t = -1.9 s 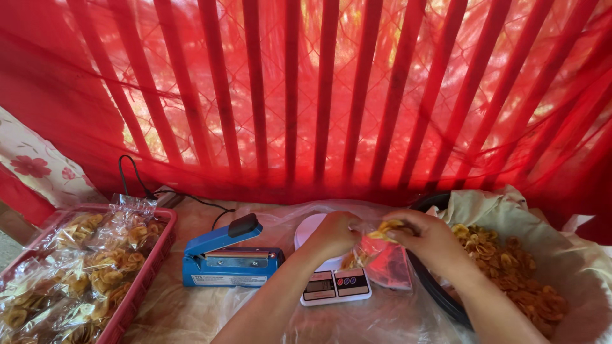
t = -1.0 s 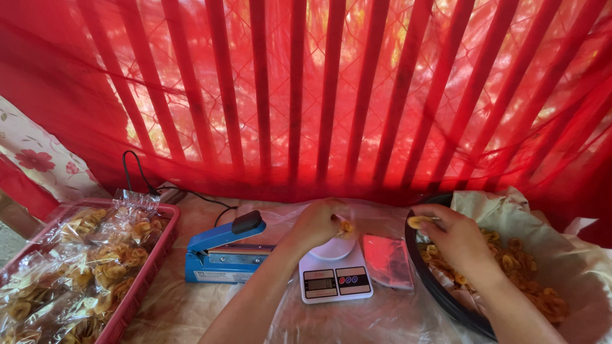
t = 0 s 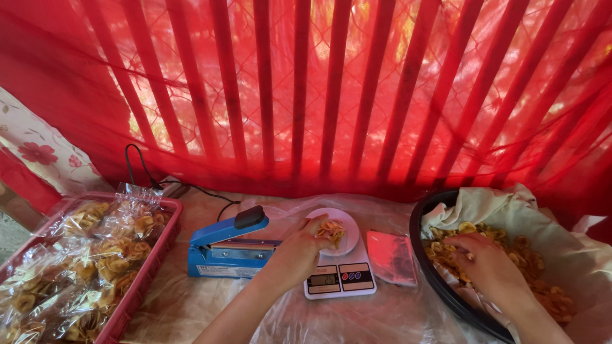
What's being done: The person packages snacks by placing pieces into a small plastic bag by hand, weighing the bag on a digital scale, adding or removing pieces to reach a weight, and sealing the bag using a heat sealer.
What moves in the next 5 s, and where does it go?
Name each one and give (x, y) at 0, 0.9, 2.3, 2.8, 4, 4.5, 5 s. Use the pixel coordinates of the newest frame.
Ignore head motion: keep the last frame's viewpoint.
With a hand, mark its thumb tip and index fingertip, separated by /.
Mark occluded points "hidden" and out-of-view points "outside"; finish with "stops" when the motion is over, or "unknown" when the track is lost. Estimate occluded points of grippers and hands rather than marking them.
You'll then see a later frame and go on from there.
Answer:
small clear plastic snack bag: (330, 231) (334, 233) (356, 249) (352, 262) (314, 244) (232, 254) (237, 247)
left hand: (313, 254)/(333, 248) (322, 256)/(331, 245) (346, 231)/(340, 210) (338, 249)/(346, 251) (271, 249)/(281, 242) (225, 273)/(225, 261) (243, 257)/(237, 247)
right hand: (455, 256)/(446, 241) (368, 264)/(345, 245) (377, 235)/(369, 232) (373, 244)/(366, 240) (322, 222)/(314, 224) (253, 255)/(232, 245) (264, 261)/(242, 256)

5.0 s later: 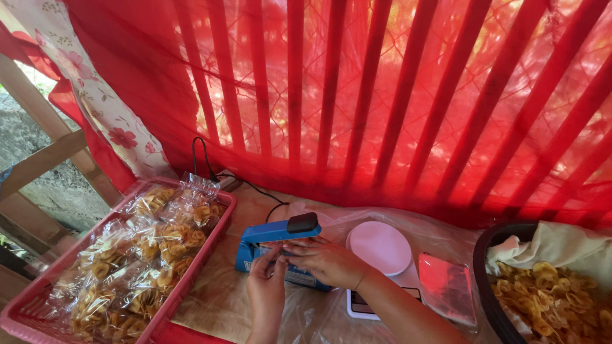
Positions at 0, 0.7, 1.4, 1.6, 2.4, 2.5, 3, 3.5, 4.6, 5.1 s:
small clear plastic snack bag: (279, 249) (290, 247) (287, 229) (288, 229) (289, 230) (289, 229) (287, 231) (290, 249) (287, 229) (286, 229)
left hand: (284, 259)/(279, 248) (286, 258)/(269, 243) (285, 257)/(263, 245) (285, 257)/(263, 245) (286, 260)/(281, 254) (286, 260)/(282, 254) (287, 262)/(281, 258) (286, 252)/(279, 248) (277, 255)/(265, 254) (279, 253)/(286, 259)
right hand: (305, 268)/(284, 259) (312, 239)/(300, 214) (319, 254)/(305, 239) (318, 254)/(306, 237) (321, 254)/(306, 241) (321, 255)/(306, 241) (319, 257)/(306, 242) (309, 238)/(297, 225) (312, 253)/(302, 238) (313, 252)/(301, 238)

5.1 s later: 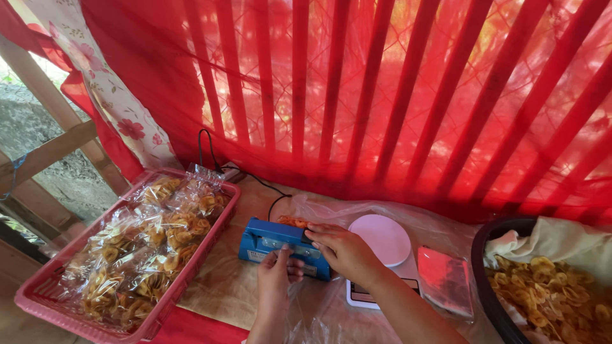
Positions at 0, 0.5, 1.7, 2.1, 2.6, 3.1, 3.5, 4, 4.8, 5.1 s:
small clear plastic snack bag: (292, 224) (292, 224) (384, 271) (376, 306) (373, 314) (296, 248) (164, 199) hidden hidden hidden
left hand: (285, 246)/(291, 253) (289, 246)/(296, 251) (370, 253)/(376, 259) (363, 294)/(365, 279) (361, 299)/(364, 288) (273, 246)/(277, 240) (181, 206)/(156, 198) (372, 290)/(377, 275) (415, 306)/(432, 271) (417, 296)/(423, 263)
right hand: (317, 246)/(306, 231) (317, 247)/(307, 233) (367, 281)/(364, 260) (381, 302)/(370, 284) (381, 307)/(371, 295) (391, 316)/(377, 293) (410, 308)/(401, 291) (464, 338)/(453, 312) (442, 315)/(441, 303) (483, 294)/(469, 284)

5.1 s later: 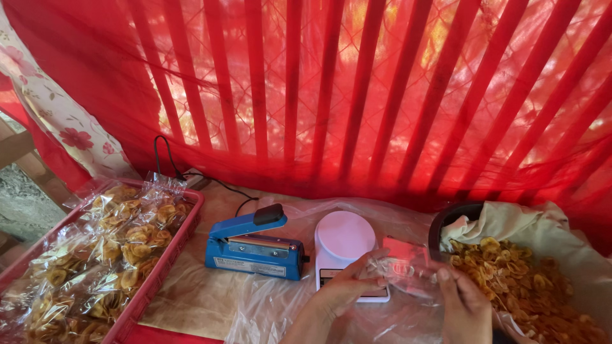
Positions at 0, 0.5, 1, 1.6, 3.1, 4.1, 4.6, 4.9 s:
small clear plastic snack bag: (406, 272) (403, 268) (396, 267) (381, 265) (400, 244) (410, 246) stops
handful of banana chips: hidden hidden hidden hidden (511, 261) (422, 231) (423, 229) hidden
left hand: (385, 282)/(388, 251) (372, 260)/(374, 271) (384, 258)/(366, 273) (368, 253)/(375, 270) (390, 242)/(401, 224) (410, 244)/(415, 227) (417, 249)/(417, 224) (415, 246)/(413, 220)
right hand: (442, 273)/(430, 266) (434, 266)/(423, 259) (426, 264)/(417, 261) (380, 273)/(389, 254) (503, 270)/(499, 255) (420, 242)/(416, 223) (420, 233)/(416, 214) (454, 227)/(449, 214)

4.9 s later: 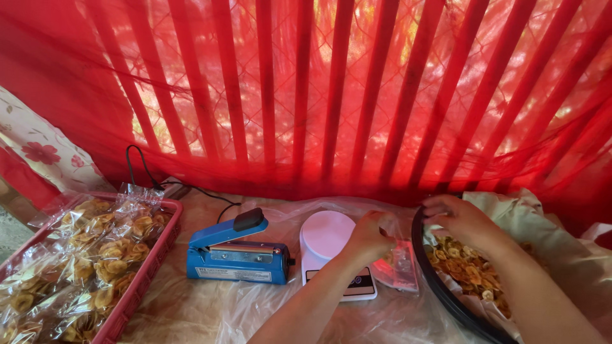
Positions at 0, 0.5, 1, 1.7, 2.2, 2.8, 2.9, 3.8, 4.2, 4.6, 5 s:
small clear plastic snack bag: (390, 243) (385, 244) (389, 246) (390, 245) (389, 239) (388, 238) (389, 239) (395, 246) (390, 231) (372, 202) (358, 216)
handful of banana chips: hidden (468, 265) (463, 233) (405, 240) hidden hidden hidden hidden hidden hidden hidden
handful of banana chips: hidden hidden hidden hidden hidden (483, 265) (486, 261) (404, 226) hidden hidden hidden
left hand: (396, 241)/(393, 216) (385, 243)/(384, 217) (389, 247)/(390, 222) (398, 243)/(400, 225) (392, 235)/(398, 223) (389, 235)/(390, 211) (389, 240)/(393, 218) (401, 239)/(409, 226) (393, 232)/(398, 216) (373, 205)/(374, 183) (359, 217)/(362, 195)
right hand: (432, 220)/(426, 208) (469, 276)/(466, 259) (462, 226)/(453, 218) (402, 237)/(391, 222) (440, 223)/(435, 216) (480, 276)/(474, 263) (480, 268)/(476, 256) (400, 235)/(401, 219) (424, 225)/(418, 219) (379, 240)/(376, 244) (389, 241)/(385, 237)

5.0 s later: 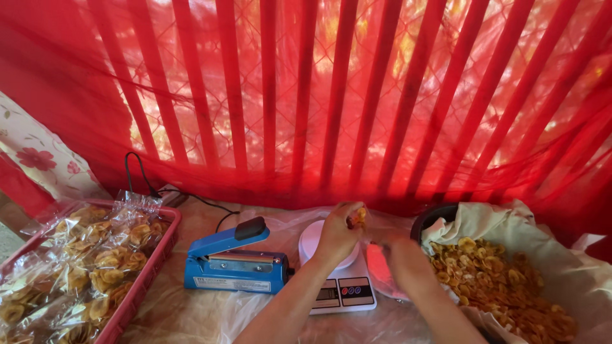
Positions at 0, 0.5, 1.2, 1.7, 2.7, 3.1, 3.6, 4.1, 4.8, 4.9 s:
small clear plastic snack bag: (359, 225) (371, 232) (386, 244) (345, 228) (336, 239) (334, 239) (343, 252) (349, 264) (356, 251) (356, 250)
left hand: (359, 226)/(362, 204) (369, 233)/(372, 209) (377, 234)/(377, 226) (335, 235)/(335, 220) (323, 264)/(340, 248) (318, 264)/(339, 246) (331, 247)/(325, 239) (343, 249)/(337, 239) (338, 259)/(341, 253) (339, 256)/(341, 254)
right hand: (388, 249)/(384, 245) (381, 239)/(385, 238) (393, 232)/(396, 231) (364, 225)/(357, 215) (472, 272)/(466, 260) (434, 274)/(429, 251) (362, 246)/(363, 239) (368, 254)/(363, 247) (376, 237)/(372, 237) (372, 239)/(367, 240)

